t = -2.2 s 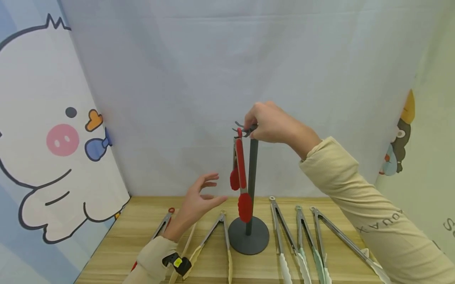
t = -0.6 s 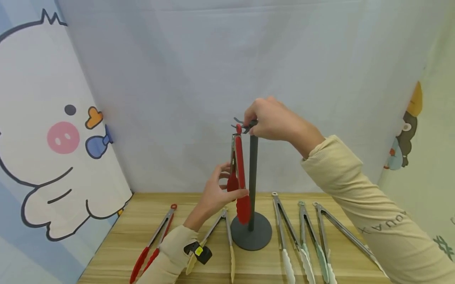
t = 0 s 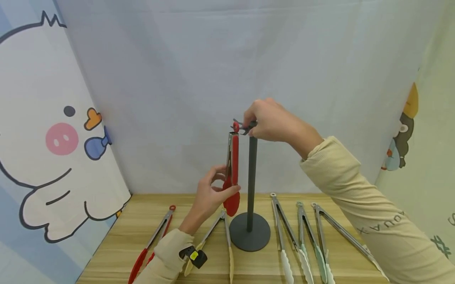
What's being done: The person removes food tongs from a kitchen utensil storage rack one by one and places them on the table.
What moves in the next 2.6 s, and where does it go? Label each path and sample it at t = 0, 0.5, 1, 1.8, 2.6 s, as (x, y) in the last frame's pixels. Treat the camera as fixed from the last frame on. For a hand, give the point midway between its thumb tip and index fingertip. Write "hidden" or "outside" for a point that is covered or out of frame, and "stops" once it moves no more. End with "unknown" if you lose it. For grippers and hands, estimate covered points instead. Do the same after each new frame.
longer red-tipped steel tongs: (232, 170) (227, 171) (220, 171) (204, 178) (174, 194)
left hand: (232, 176) (226, 176) (219, 176) (202, 182) (177, 193)

